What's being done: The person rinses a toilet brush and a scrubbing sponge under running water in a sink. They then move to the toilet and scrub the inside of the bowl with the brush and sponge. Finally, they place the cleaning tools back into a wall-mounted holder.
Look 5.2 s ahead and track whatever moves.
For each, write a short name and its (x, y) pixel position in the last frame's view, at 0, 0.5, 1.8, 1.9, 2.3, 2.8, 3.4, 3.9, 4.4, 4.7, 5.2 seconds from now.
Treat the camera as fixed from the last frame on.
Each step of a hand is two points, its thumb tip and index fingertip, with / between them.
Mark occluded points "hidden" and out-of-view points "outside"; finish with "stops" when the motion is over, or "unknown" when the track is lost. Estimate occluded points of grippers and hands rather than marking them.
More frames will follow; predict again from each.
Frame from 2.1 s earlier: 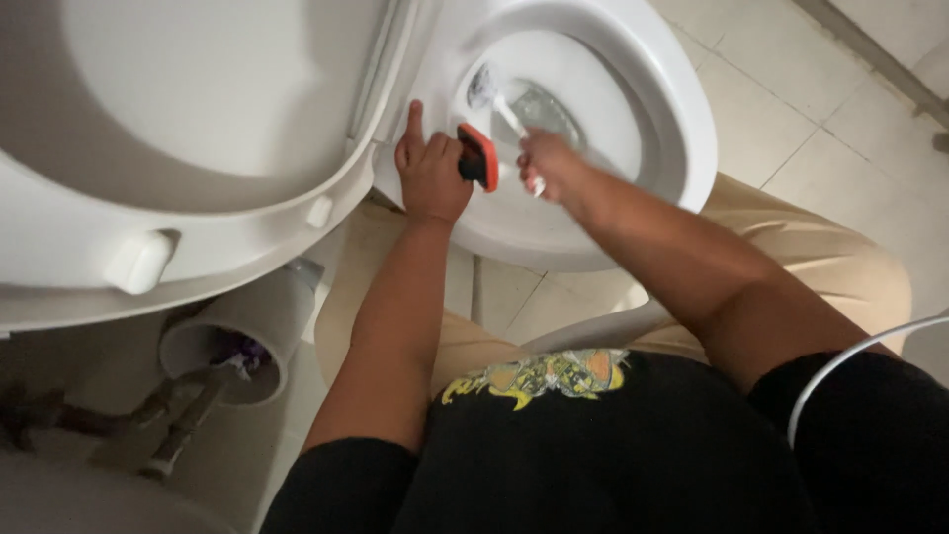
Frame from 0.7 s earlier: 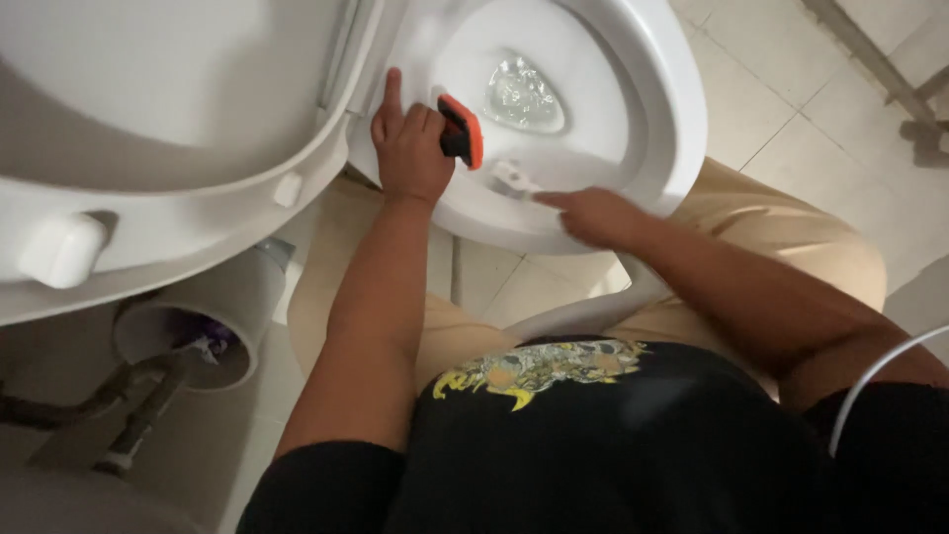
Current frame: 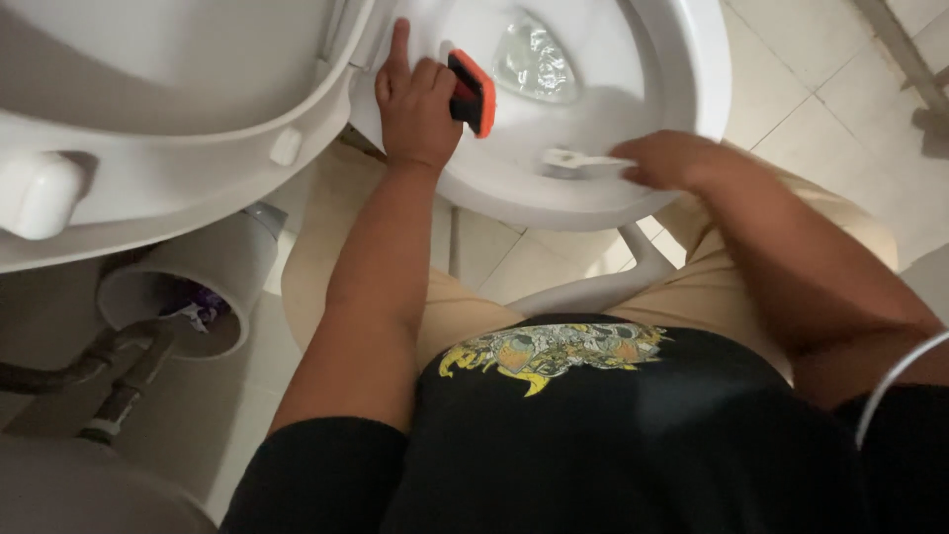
white toilet brush: (593, 160) (623, 156) (586, 139) (539, 115) (553, 87) (593, 84) (574, 76) (502, 65) (572, 9) (525, 20) (537, 11)
left hand: (436, 94)/(448, 89) (437, 95)/(447, 89) (434, 90)/(444, 79) (441, 92)/(444, 79) (438, 83)/(442, 81) (441, 80)/(446, 76) (442, 75)/(446, 78) (432, 95)/(439, 84) (434, 89)/(444, 88) stops
right hand: (625, 172)/(608, 161) (644, 167)/(644, 157) (603, 152)/(607, 155) (558, 131)/(560, 130) (575, 121)/(569, 92) (622, 108)/(625, 83) (605, 115)/(603, 82) (535, 110)/(529, 74) (598, 49)/(602, 39) (571, 43)/(573, 32) (564, 61)/(571, 37)

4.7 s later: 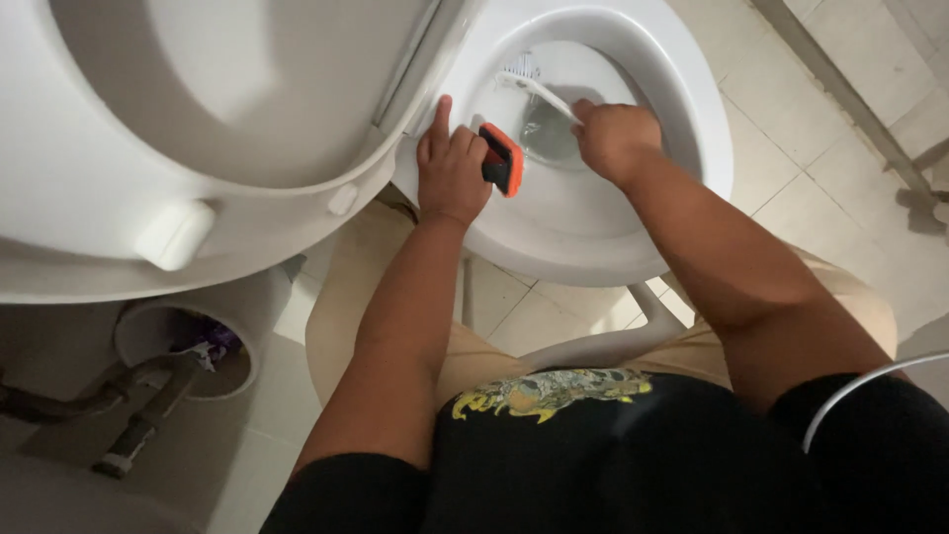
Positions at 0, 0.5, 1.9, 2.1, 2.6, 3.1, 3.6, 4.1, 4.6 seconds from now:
white toilet brush: (550, 98) (561, 91) (518, 194) (520, 126) (548, 159) (519, 165) (514, 169) (511, 192) (507, 157)
right hand: (592, 119)/(593, 110) (584, 133)/(590, 114) (534, 192)/(541, 226) (534, 142)/(531, 174) (561, 187)/(557, 164) (531, 183)/(521, 163) (526, 185)/(516, 168) (518, 198)/(508, 181) (521, 170)/(512, 159)

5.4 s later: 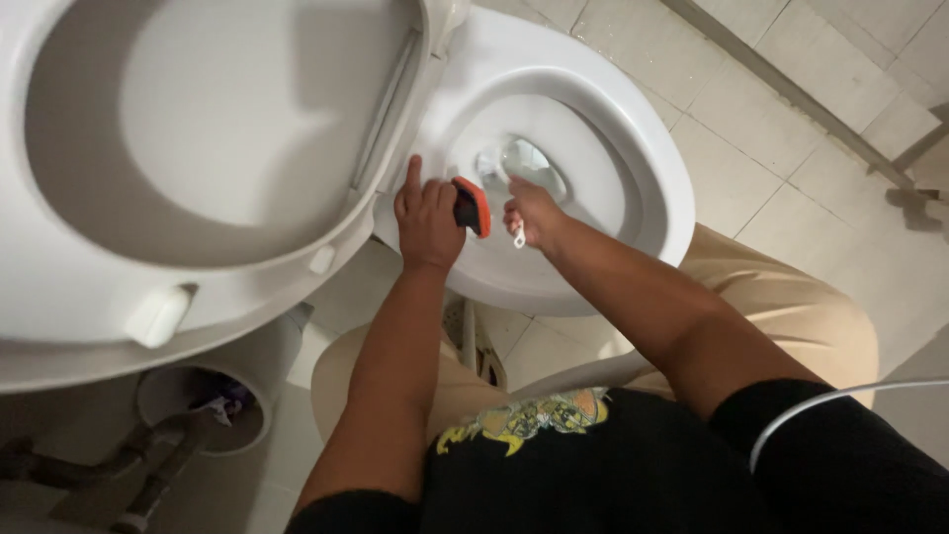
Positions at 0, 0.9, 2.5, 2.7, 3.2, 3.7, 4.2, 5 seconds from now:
white toilet brush: (503, 177) (484, 164) (488, 163) (490, 159) (513, 159) (522, 166) (528, 143) (507, 106)
right hand: (509, 182)/(503, 179) (502, 168)/(497, 184) (502, 168)/(498, 180) (504, 155)/(504, 170) (518, 180)/(529, 186) (526, 172)/(542, 183) (535, 162)/(542, 172) (538, 144)/(522, 102)

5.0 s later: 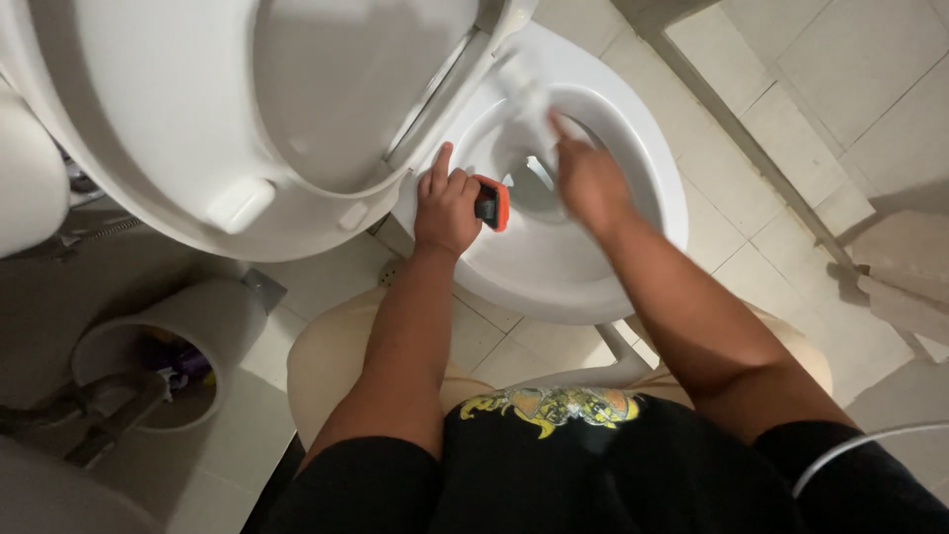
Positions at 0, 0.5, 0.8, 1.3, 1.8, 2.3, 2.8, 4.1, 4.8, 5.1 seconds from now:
white toilet brush: (538, 114) (522, 120) (528, 115) (541, 94) (524, 120) (562, 81) (521, 127) (544, 158) (556, 213) (510, 198)
right hand: (561, 153)/(552, 114) (558, 156)/(550, 111) (562, 170)/(550, 115) (559, 143)/(555, 99) (553, 164)/(544, 119) (572, 147)/(570, 96) (559, 175)/(547, 127) (551, 187)/(552, 185) (557, 252)/(559, 224) (517, 229)/(521, 212)

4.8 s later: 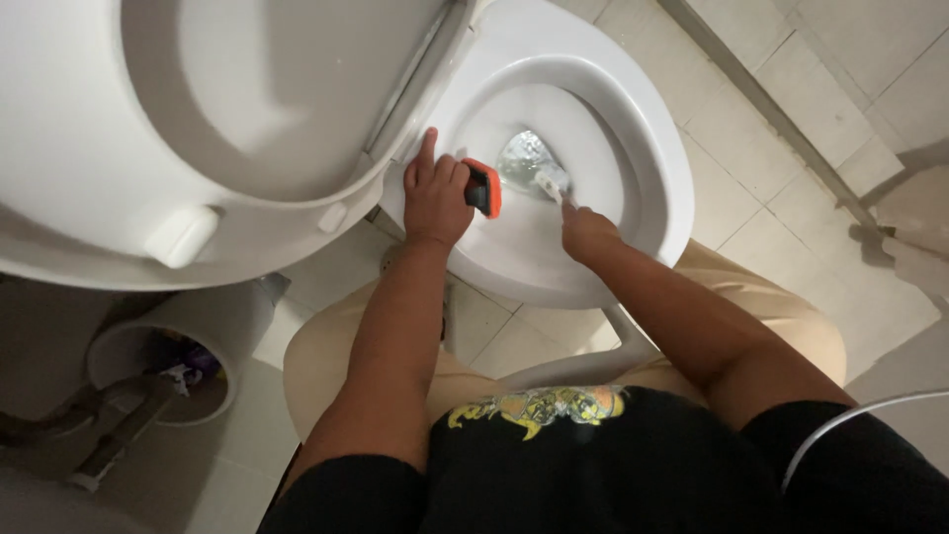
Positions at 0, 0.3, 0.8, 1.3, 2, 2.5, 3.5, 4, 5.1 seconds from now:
white toilet brush: (559, 194) (509, 182) (526, 228) (513, 228) (504, 220) (502, 206) (513, 170) (510, 193) (525, 234)
orange scrubbing sponge with black handle: (482, 188) (481, 189) (483, 189) (487, 189) (485, 199) (488, 207) (480, 210) (482, 210) (486, 195)
left hand: (461, 178)/(461, 177) (461, 179)/(462, 174) (463, 176)/(465, 173) (465, 178)/(466, 173) (466, 177)/(465, 180) (479, 185)/(466, 186) (472, 181)/(465, 182) (470, 184)/(462, 186) (467, 191)/(467, 179)
right hand: (561, 235)/(563, 205) (518, 215)/(522, 196) (541, 235)/(540, 239) (528, 235)/(532, 253) (512, 217)/(514, 236) (508, 206)/(512, 233) (519, 177)/(517, 203) (508, 210)/(517, 207) (554, 247)/(538, 233)

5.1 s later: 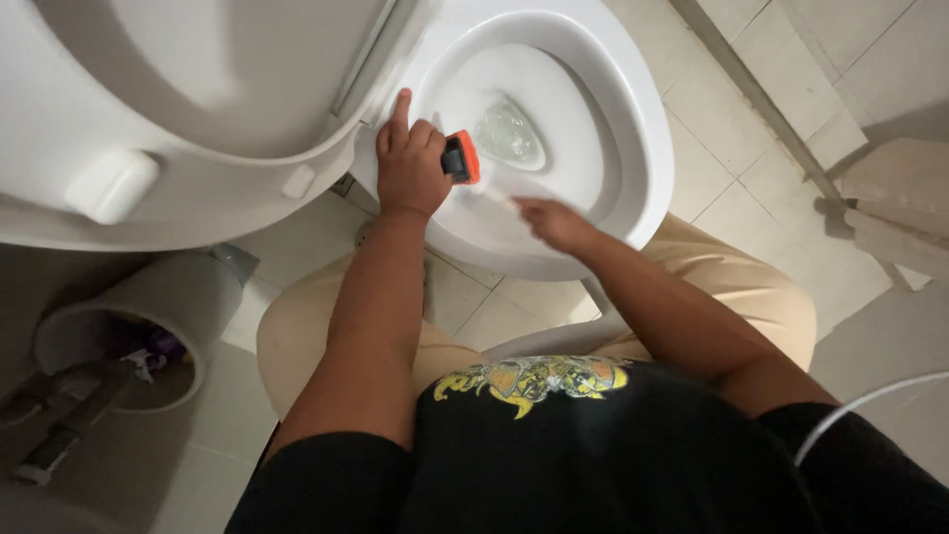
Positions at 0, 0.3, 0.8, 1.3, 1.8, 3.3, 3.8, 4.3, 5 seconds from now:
white toilet brush: (503, 200) (558, 215) (529, 201) (508, 185) (488, 177) (480, 183) (518, 164) (508, 166) (476, 170)
right hand: (532, 213)/(516, 200) (580, 214)/(571, 214) (548, 209)/(535, 209) (529, 180)/(518, 197) (507, 178)/(515, 198) (502, 193)/(497, 206) (528, 184)/(536, 185) (511, 193)/(520, 206) (485, 162)/(495, 187)

